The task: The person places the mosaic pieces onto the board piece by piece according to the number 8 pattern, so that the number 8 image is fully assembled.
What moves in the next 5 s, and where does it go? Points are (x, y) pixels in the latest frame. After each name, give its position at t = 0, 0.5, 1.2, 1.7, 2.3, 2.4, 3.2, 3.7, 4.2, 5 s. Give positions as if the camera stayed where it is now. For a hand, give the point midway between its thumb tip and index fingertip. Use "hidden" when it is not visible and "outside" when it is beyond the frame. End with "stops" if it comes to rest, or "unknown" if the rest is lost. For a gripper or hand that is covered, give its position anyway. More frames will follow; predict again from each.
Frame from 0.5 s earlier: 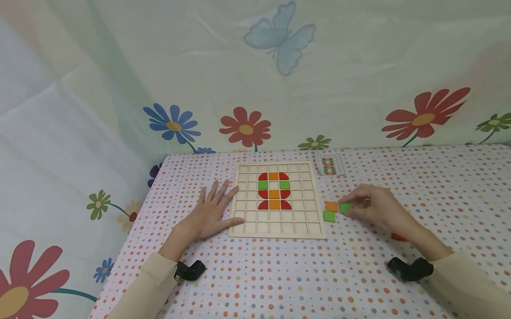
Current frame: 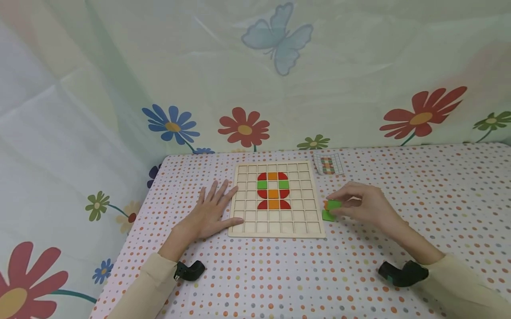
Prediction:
green square tile: (334, 206) (289, 213) stops
green square tile: (328, 216) (328, 216) (328, 216) (328, 216) (328, 216) (328, 216) (328, 214) (331, 214) (308, 206) (261, 215)
right hand: (340, 207) (297, 214) (293, 217) (293, 217) (335, 218) (341, 220) (335, 217) (338, 219) (314, 208) (268, 215)

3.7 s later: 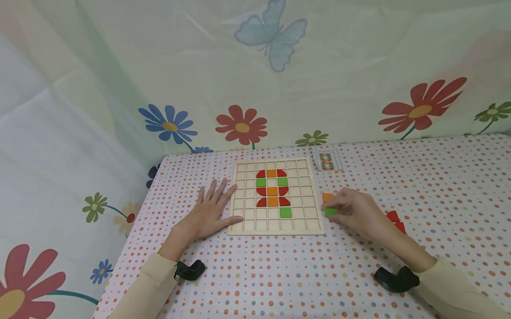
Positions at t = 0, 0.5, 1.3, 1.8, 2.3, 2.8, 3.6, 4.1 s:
green square tile: (331, 211) (307, 203) (261, 213) stops
right hand: (338, 216) (313, 205) (267, 213) (269, 212) (269, 214) (304, 217) (397, 213) (402, 215)

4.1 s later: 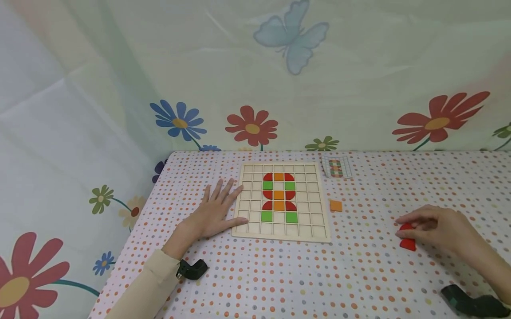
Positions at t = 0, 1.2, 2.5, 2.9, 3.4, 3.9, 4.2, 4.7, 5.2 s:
red quarter-circle tile: (406, 228) (363, 220) (295, 227) stops
right hand: (412, 228) (369, 226) (301, 228) (299, 227) (300, 230) (321, 219) (336, 207) (348, 208) (349, 208)

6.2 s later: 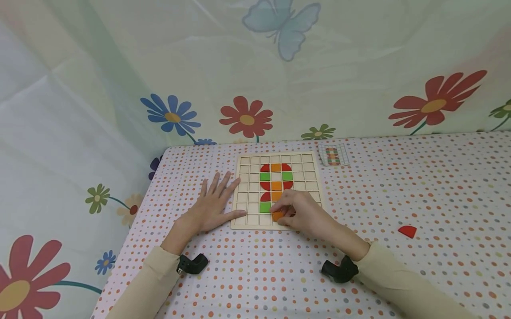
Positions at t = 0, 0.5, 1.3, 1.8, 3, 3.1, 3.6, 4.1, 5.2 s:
red quarter-circle tile: (408, 231) (408, 231) (408, 231) hidden (386, 210) (368, 207) (279, 201) (265, 218) (266, 220)
right hand: (286, 218) (284, 221) (287, 228) (372, 232) (393, 212) (378, 207) (290, 201) (273, 216) (280, 224)

